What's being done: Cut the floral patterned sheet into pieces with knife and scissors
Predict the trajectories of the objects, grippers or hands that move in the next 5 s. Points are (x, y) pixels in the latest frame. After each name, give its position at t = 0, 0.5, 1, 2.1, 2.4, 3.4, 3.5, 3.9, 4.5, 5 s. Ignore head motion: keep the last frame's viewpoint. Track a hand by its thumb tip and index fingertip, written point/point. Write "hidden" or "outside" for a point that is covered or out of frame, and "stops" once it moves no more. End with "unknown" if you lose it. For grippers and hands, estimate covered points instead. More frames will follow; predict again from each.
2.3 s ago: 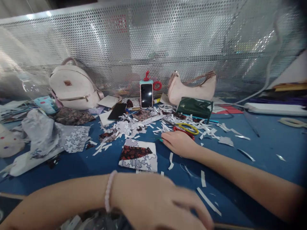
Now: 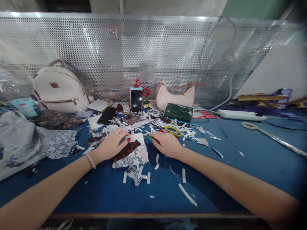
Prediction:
left hand: (129, 139)/(129, 139) (132, 146)/(131, 131) (133, 145)/(131, 128) (134, 147)/(131, 131) (134, 146)/(131, 131) (130, 143)/(131, 142) unknown
right hand: (152, 139)/(151, 140) (154, 136)/(153, 137) (155, 136)/(154, 134) (155, 136)/(154, 134) (155, 136)/(154, 134) (151, 141)/(152, 141) (151, 141)/(153, 141) (151, 141)/(153, 142) (151, 141)/(152, 142) (150, 142)/(150, 143)

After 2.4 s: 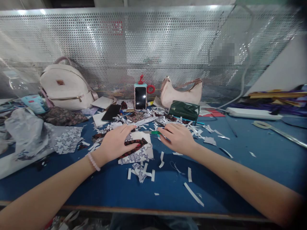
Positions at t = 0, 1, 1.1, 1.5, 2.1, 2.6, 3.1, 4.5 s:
floral and star patterned sheet: (137, 148) (136, 152) stops
green utility knife: (156, 133) (152, 138) stops
left hand: (138, 143)/(135, 128) (134, 140)/(135, 139) unknown
right hand: (160, 134)/(159, 131) (156, 138)/(156, 138) (156, 138)/(157, 139) (156, 138)/(157, 139) (155, 139)/(156, 140) (154, 140)/(155, 140) (154, 140)/(154, 141) (156, 140)/(154, 138)

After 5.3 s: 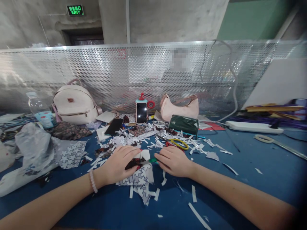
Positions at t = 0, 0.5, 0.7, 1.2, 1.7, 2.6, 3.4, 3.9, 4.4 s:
green utility knife: (153, 160) (154, 154) (154, 151) (161, 163) (151, 153) (149, 147) stops
left hand: (136, 165)/(142, 152) (137, 166)/(142, 153) (136, 164)/(142, 157) (135, 163)/(141, 149) (135, 164)/(142, 152) (135, 163)/(142, 150) (138, 170)/(145, 169) (135, 167)/(145, 162) (129, 155)/(136, 144)
right hand: (158, 161)/(155, 158) (158, 155)/(157, 153) (159, 153)/(157, 151) (165, 162)/(158, 157) (158, 155)/(150, 150) (160, 152)/(150, 146) (160, 153)/(151, 148) stops

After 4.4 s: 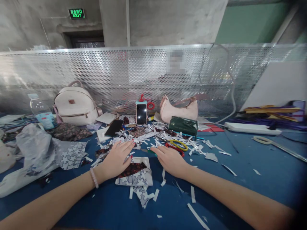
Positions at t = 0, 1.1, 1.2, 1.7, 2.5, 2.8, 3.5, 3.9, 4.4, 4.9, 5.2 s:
green utility knife: (150, 149) (151, 153) (151, 153) (152, 152) (155, 152) (155, 159) (156, 164) (156, 164) (156, 158) (156, 159) (155, 156)
left hand: (129, 156)/(136, 145) (137, 175)/(141, 155) (137, 173)/(141, 154) unknown
right hand: (159, 154)/(151, 150) (158, 154)/(150, 150) (158, 154)/(150, 150) (158, 155)/(150, 150) (160, 154)/(152, 150) (163, 160)/(156, 159) (167, 164)/(157, 164) (167, 165)/(157, 163) (169, 160)/(158, 157) (168, 161)/(157, 158) (167, 158)/(156, 156)

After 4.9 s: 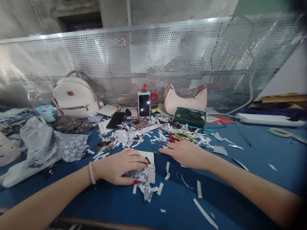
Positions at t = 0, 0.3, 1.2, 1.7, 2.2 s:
floral and star patterned sheet: (138, 169) (137, 166) (137, 156) (134, 158) hidden
green utility knife: (159, 152) (158, 149) (155, 148) (155, 150) (156, 145)
left hand: (137, 184)/(149, 171) (137, 183)/(148, 155) (138, 170)/(140, 143) (128, 142)/(131, 135) unknown
right hand: (172, 154)/(160, 151) (171, 151)/(159, 149) (168, 152)/(157, 148) (167, 153)/(156, 150) (167, 150)/(156, 146)

